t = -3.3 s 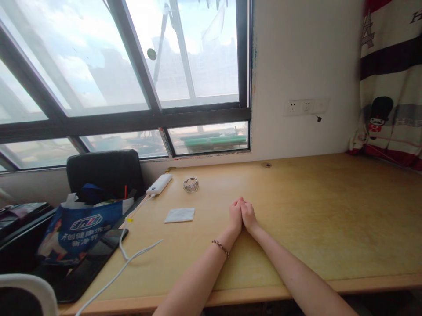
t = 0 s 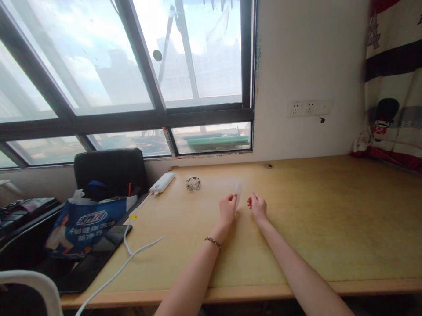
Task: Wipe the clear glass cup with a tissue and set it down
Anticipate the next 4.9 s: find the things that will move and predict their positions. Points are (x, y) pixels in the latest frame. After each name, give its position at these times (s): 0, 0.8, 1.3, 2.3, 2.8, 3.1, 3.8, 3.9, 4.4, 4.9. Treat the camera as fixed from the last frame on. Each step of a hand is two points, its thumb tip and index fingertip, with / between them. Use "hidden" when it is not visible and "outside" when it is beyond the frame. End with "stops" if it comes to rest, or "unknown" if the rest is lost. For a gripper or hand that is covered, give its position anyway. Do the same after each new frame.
white tissue: (238, 193) (239, 191) (240, 193) (241, 197) (242, 199) (243, 200) (244, 198) (244, 198) (247, 194) (252, 192)
clear glass cup: (193, 183) (193, 183) (193, 183) (193, 183) (193, 183) (193, 183) (195, 183) (195, 184) (231, 183) (246, 188)
left hand: (238, 196)/(240, 201) (240, 195)/(242, 196) (240, 195)/(239, 199) (235, 192)/(235, 192) (234, 194)/(233, 193) (233, 194)/(233, 194) (201, 188)/(196, 184) (200, 189)/(196, 185) (232, 192)/(232, 188) (245, 200)/(241, 190)
right hand: (252, 192)/(248, 199) (241, 198)/(240, 191) (243, 195)/(240, 197) (251, 192)/(248, 192) (248, 195)/(246, 196) (249, 198)/(249, 200) (251, 195)/(250, 199) (251, 195)/(250, 199) (255, 189)/(251, 190) (253, 189)/(249, 185)

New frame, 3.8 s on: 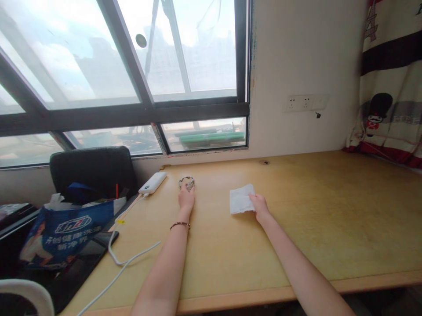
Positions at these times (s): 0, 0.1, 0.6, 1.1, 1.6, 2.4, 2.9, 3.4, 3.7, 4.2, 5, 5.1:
white tissue: (241, 199) (241, 199) (244, 194) (247, 192) (242, 193) (246, 198) (243, 203) (245, 205) (246, 201) (243, 206) (247, 204) (248, 201)
clear glass cup: (187, 183) (187, 184) (226, 183) (243, 189) (236, 192) (241, 195) (239, 197) (244, 196) (242, 197) (240, 200) (244, 195) (244, 194)
left hand: (194, 188)/(189, 184) (194, 189)/(190, 186) (228, 192)/(227, 188) (242, 200)/(237, 190) (232, 195)/(235, 198) (244, 203)/(239, 200) (238, 200)/(237, 201) (245, 203)/(246, 197) (237, 196)/(244, 198) (233, 194)/(240, 202) (244, 202)/(247, 197) (243, 202)/(246, 197)
right hand: (248, 194)/(247, 198) (248, 194)/(247, 198) (252, 188)/(247, 189) (250, 188)/(245, 184) (247, 190)/(242, 189) (245, 196)/(245, 198) (244, 196)/(242, 195) (247, 193)/(244, 206) (248, 195)/(247, 197) (243, 197)/(243, 200) (245, 196)/(245, 203) (248, 196)/(247, 201)

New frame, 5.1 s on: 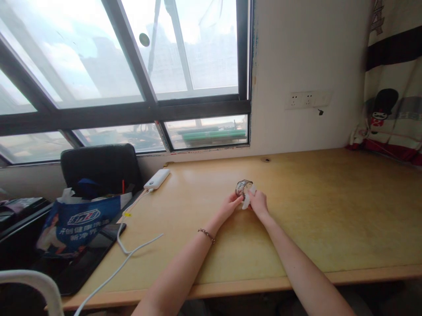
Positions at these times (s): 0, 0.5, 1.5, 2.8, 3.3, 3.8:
clear glass cup: (244, 189) (240, 191) (242, 190) (242, 194) (239, 200) (242, 194)
left hand: (243, 197)/(247, 192) (232, 190)/(240, 191) (237, 192)/(243, 192) (234, 190)/(244, 197) (234, 190)/(242, 203) (236, 192)/(240, 200)
right hand: (248, 192)/(247, 197) (246, 192)/(246, 191) (245, 191)/(246, 192) (249, 192)/(253, 181) (246, 195)/(243, 187) (246, 189)/(245, 196)

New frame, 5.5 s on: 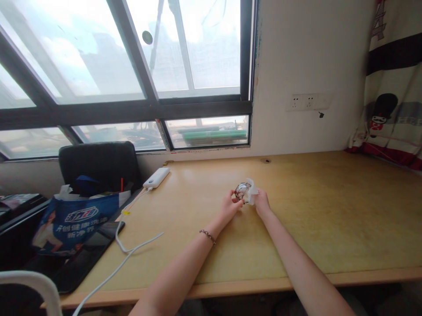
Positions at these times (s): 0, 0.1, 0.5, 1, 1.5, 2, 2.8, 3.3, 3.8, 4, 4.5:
white tissue: (251, 191) (252, 190) (254, 185) (250, 189) (246, 188) (245, 192) (247, 190) (243, 197) (240, 195) (247, 192) (248, 190)
clear glass cup: (242, 192) (242, 193) (245, 189) (244, 189) (239, 184) (242, 185) (243, 188) (234, 185) (239, 186) (239, 187) (241, 190)
left hand: (245, 201)/(240, 196) (247, 201)/(240, 194) (249, 200)/(242, 190) (237, 189)/(244, 196) (234, 188)/(237, 189) (241, 193)/(243, 195) (236, 191)/(241, 195) (228, 187)/(233, 187) (231, 188)/(235, 189) (231, 189)/(235, 192) (233, 190)/(238, 194)

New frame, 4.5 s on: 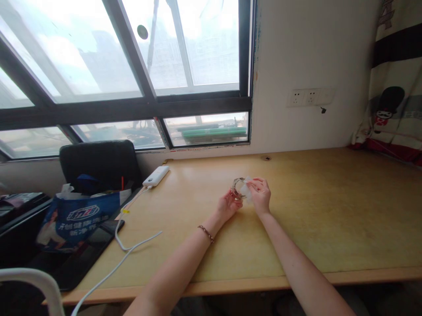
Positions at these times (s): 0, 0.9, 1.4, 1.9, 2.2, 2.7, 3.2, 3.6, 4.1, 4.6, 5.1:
white tissue: (247, 188) (249, 193) (246, 194) (242, 192) (242, 194) (245, 202) (232, 189) (235, 188) (237, 188) (238, 193) (239, 189)
clear glass cup: (240, 188) (244, 187) (248, 186) (243, 187) (243, 185) (244, 186) (250, 186) (244, 189) stops
left hand: (232, 188)/(236, 192) (242, 196)/(241, 197) (247, 200)/(231, 183) (249, 198)/(244, 186) (244, 194)/(243, 187) (247, 197)/(246, 192) (226, 185)/(230, 190) (234, 195)/(240, 184) (237, 200)/(244, 188) (243, 200)/(247, 198) (247, 205)/(248, 200)
right hand: (248, 184)/(247, 181) (254, 180)/(240, 184) (262, 181)/(242, 179) (255, 181)/(251, 177) (254, 180)/(247, 181) (253, 180)/(247, 182) (257, 182)/(255, 182) (251, 183)/(248, 183) stops

